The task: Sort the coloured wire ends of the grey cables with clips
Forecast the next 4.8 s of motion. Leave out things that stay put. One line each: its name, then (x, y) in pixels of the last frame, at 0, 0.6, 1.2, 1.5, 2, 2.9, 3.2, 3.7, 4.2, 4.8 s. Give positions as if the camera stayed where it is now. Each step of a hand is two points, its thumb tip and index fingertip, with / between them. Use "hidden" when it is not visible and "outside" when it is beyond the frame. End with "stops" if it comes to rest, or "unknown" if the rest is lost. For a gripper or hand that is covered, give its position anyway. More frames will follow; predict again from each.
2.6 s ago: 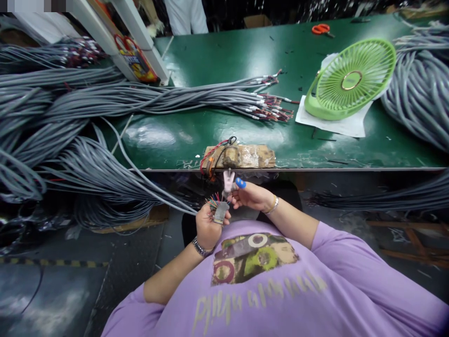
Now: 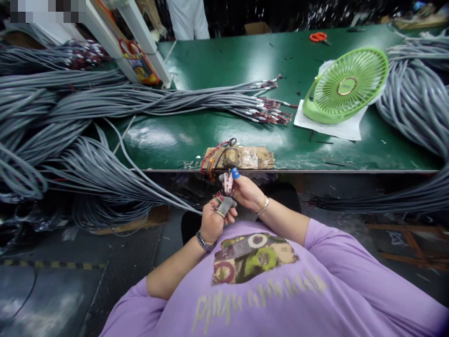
grey cable with coloured wire ends: (156, 186) (155, 186) (157, 185) (155, 186) (150, 188) (155, 197) (153, 197) stops
left hand: (231, 199)/(235, 210) (224, 202)/(227, 204) (226, 205)/(229, 205) (225, 205)/(228, 207) (220, 198)/(226, 195) (233, 210)/(232, 215) (224, 202)/(227, 209) (220, 200)/(222, 204) (226, 204)/(230, 215) (224, 205)/(226, 217)
right hand: (232, 166)/(223, 178) (230, 171)/(224, 181) (231, 168)/(225, 178) (238, 167)/(226, 179) (236, 186)/(237, 188) (225, 203)/(228, 201) (226, 197)/(231, 197) (226, 200)/(230, 199) (224, 200)/(226, 198) (236, 193)/(232, 192)

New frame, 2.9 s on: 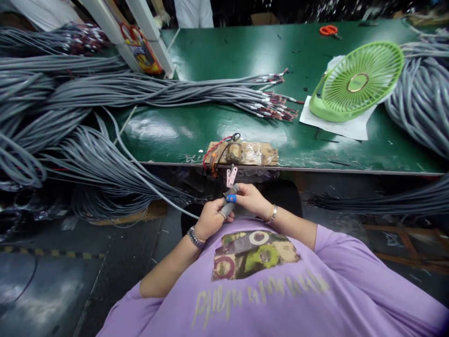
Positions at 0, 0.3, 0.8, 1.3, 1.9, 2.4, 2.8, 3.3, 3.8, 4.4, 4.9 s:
left hand: (234, 206)/(233, 211) (225, 197)/(228, 205) (221, 196)/(224, 200) (228, 199)/(231, 211) (226, 201)/(227, 213) (232, 204)/(231, 217) (232, 205)/(231, 216) (235, 196)/(235, 205) (234, 200)/(234, 210) (233, 195)/(234, 204) (232, 200)/(233, 208)
right hand: (227, 198)/(230, 196) (228, 193)/(232, 193) (228, 195)/(232, 195) (226, 195)/(227, 194) (238, 189)/(234, 188) (227, 198)/(227, 188) (239, 171)/(236, 179) (234, 163)/(224, 175) (238, 162)/(224, 176) stops

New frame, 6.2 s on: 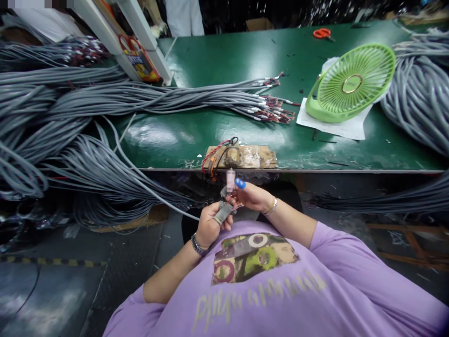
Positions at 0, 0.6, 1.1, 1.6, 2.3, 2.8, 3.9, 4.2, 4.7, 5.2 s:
left hand: (230, 207)/(232, 216) (226, 204)/(230, 215) (223, 204)/(228, 210) (230, 199)/(233, 206) (223, 201)/(228, 206) (225, 198)/(230, 203) (227, 202)/(231, 207) (224, 205)/(227, 207) (224, 201)/(225, 206) (227, 202)/(226, 209)
right hand: (234, 179)/(226, 192) (227, 199)/(228, 199) (233, 185)/(231, 191) (232, 165)/(224, 180) (233, 172)/(228, 182) (234, 164)/(225, 179) (238, 164)/(224, 179) (236, 174)/(227, 187) (234, 171)/(225, 182) (234, 169)/(225, 180)

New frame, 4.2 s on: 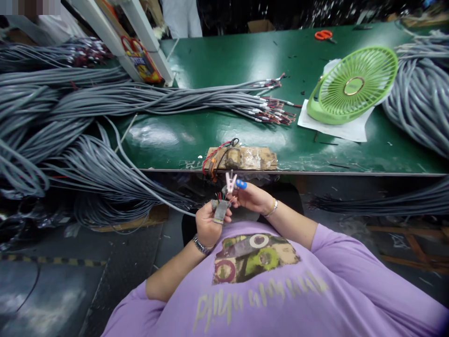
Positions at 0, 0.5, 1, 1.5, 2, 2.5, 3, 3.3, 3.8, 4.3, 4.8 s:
right hand: (237, 175)/(227, 189) (234, 172)/(225, 183) (235, 170)/(226, 181) (227, 201)/(230, 200) (229, 199)/(231, 196) (228, 197)/(229, 198) (227, 198)/(230, 198) (225, 199)/(229, 198) (223, 202)/(226, 199) (223, 200)/(227, 199) (228, 200)/(227, 197)

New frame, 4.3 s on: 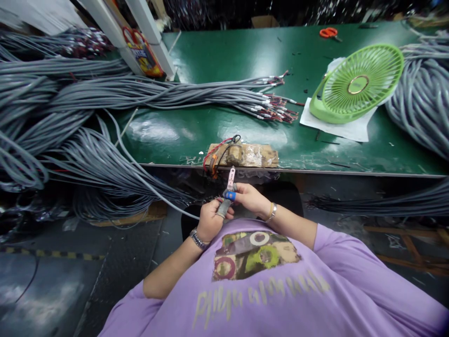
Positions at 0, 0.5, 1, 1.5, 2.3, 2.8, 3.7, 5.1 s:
left hand: (230, 203)/(231, 211) (223, 199)/(224, 205) (229, 201)/(230, 209) (222, 200)/(224, 205) (228, 202)/(232, 209) (231, 197)/(233, 204) (229, 197)/(232, 206) (230, 197)/(235, 202)
right hand: (224, 196)/(227, 196) (228, 196)/(228, 193) (224, 196)/(228, 194) (225, 196)/(229, 195) (232, 178)/(227, 185) (234, 165)/(226, 177) stops

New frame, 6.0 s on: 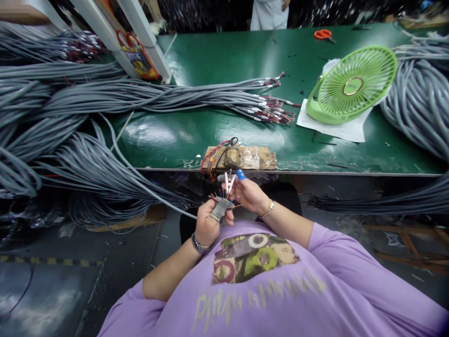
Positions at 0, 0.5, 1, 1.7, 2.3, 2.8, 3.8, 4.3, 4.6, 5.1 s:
right hand: (234, 170)/(223, 181) (233, 166)/(225, 179) (232, 171)/(225, 179) (235, 169)/(225, 183) (236, 173)/(226, 188) (226, 201)/(228, 200) (233, 167)/(225, 181) (237, 165)/(224, 179) (232, 173)/(226, 180) (233, 165)/(224, 179)

